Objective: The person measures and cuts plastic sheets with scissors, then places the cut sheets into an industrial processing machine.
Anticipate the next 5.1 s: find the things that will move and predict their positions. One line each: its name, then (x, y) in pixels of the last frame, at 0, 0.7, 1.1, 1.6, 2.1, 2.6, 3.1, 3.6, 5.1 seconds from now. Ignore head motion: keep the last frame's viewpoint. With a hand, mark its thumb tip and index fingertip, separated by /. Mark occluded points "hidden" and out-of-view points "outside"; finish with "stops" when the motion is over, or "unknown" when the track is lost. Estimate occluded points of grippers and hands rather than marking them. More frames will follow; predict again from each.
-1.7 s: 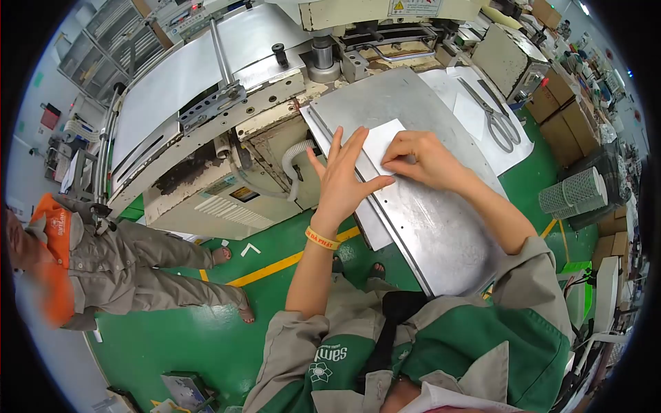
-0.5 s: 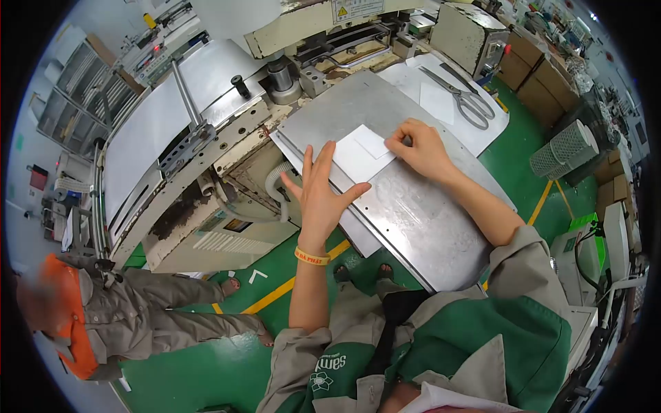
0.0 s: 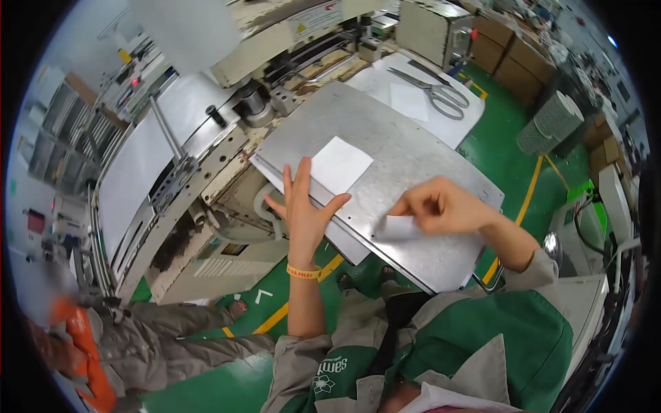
glossy white plastic sheet: (409, 100) (415, 101) (475, 103) (516, 140) (516, 155) (501, 143) (425, 183) (346, 161) (347, 163)
small white backing paper: (398, 227) hidden hidden hidden hidden (506, 144) (456, 165) (381, 142) hidden
left hand: (352, 199)/(307, 163) (385, 217)/(359, 202) (464, 140)/(429, 127) (496, 161)/(487, 150) (495, 171)/(484, 161) (481, 182)/(485, 169) (421, 221)/(380, 185) (350, 192)/(303, 156) (349, 195)/(317, 169)
right hand: (420, 216)/(431, 211) (422, 107)/(413, 86) (471, 91)/(464, 82) (500, 151)/(498, 111) (504, 153)/(495, 136) (497, 122)/(488, 133) (428, 162)/(428, 167) (357, 142)/(360, 141) (357, 146)/(363, 144)

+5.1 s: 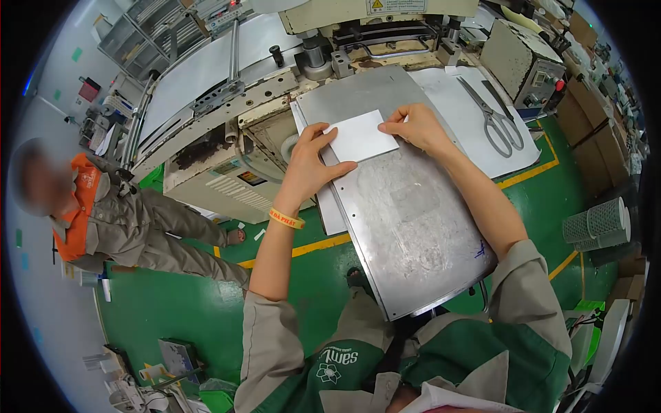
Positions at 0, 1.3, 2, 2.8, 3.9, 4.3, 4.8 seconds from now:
white square pad: hidden hidden (378, 133) (403, 199) (473, 187) (500, 192) (503, 169)
glossy white plastic sheet: (362, 137) (372, 136) (384, 128) (409, 194) (489, 185) (515, 191) (516, 168)
large gray scissors: (491, 116) (491, 116) (491, 116) (490, 120) (532, 209) (537, 214) (540, 183)
left hand: (352, 168)/(335, 132) (375, 166)/(366, 127) (376, 156)/(369, 104) (408, 207)/(401, 184) (490, 190)/(481, 155) (518, 196)/(507, 168) (522, 169)/(513, 146)
right hand: (383, 129)/(393, 130) (419, 142)/(410, 129) (505, 148)/(499, 141) (490, 101)/(490, 87) (544, 244)/(533, 220) (550, 240)/(538, 221) (549, 194)/(542, 202)

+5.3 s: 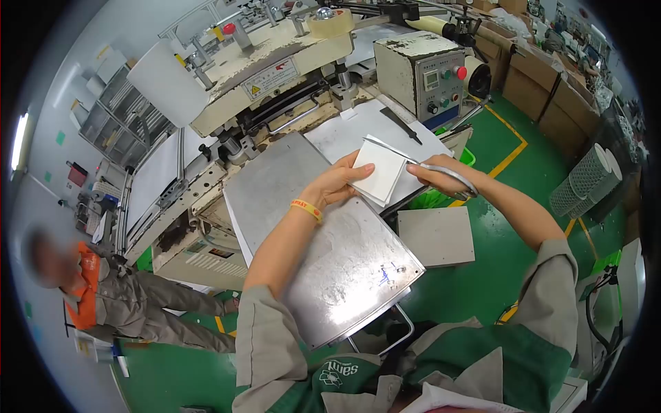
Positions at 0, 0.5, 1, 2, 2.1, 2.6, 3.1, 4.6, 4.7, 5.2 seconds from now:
white square pad: (378, 171) (375, 168) (344, 142) (321, 146) (320, 145) (325, 138) (338, 136) (337, 145) (337, 146) (329, 158)
glossy white plastic sheet: (379, 169) (376, 169) (346, 142) (323, 145) (322, 144) (327, 137) (341, 135) (337, 144) (337, 144) (325, 156)
large gray scissors: (423, 165) (417, 159) (432, 157) (377, 186) (376, 185) (381, 176) (386, 173) (375, 156) (375, 156) (393, 134)
left hand: (374, 165)/(380, 153) (373, 159)/(379, 151) (339, 145)/(337, 140) (325, 152)/(318, 143) (324, 151)/(315, 143) (331, 143)/(319, 140) (345, 140)/(333, 137) (342, 147)/(343, 147) (342, 147)/(343, 148) (329, 171)/(317, 171)
right hand: (409, 166)/(434, 186) (402, 158)/(427, 180) (433, 160)/(426, 166) (369, 198)/(371, 192) (368, 197)/(373, 197) (376, 179)/(379, 196) (380, 171)/(386, 191) (361, 146)/(375, 177) (361, 148)/(374, 178) (387, 149)/(403, 131)

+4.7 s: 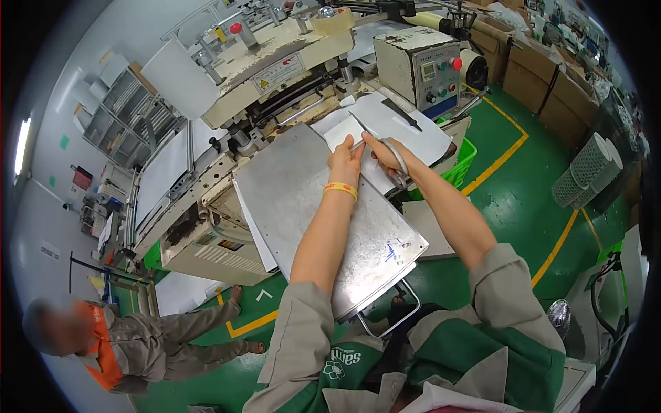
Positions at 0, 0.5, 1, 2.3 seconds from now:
white square pad: (342, 133) (336, 141) (290, 200) (311, 217)
glossy white plastic sheet: (342, 132) (331, 139) (290, 200) (311, 217)
large gray scissors: (378, 140) (394, 120) (392, 129) (392, 129)
small white backing paper: (379, 157) (379, 157) (361, 173) hidden
left hand: (347, 135)/(348, 135) (336, 153)/(325, 153) (287, 207)/(279, 204) (319, 250)/(282, 208)
right hand: (365, 133)/(378, 161) (389, 134)/(403, 118) (378, 167)/(370, 158) (329, 210)/(326, 193)

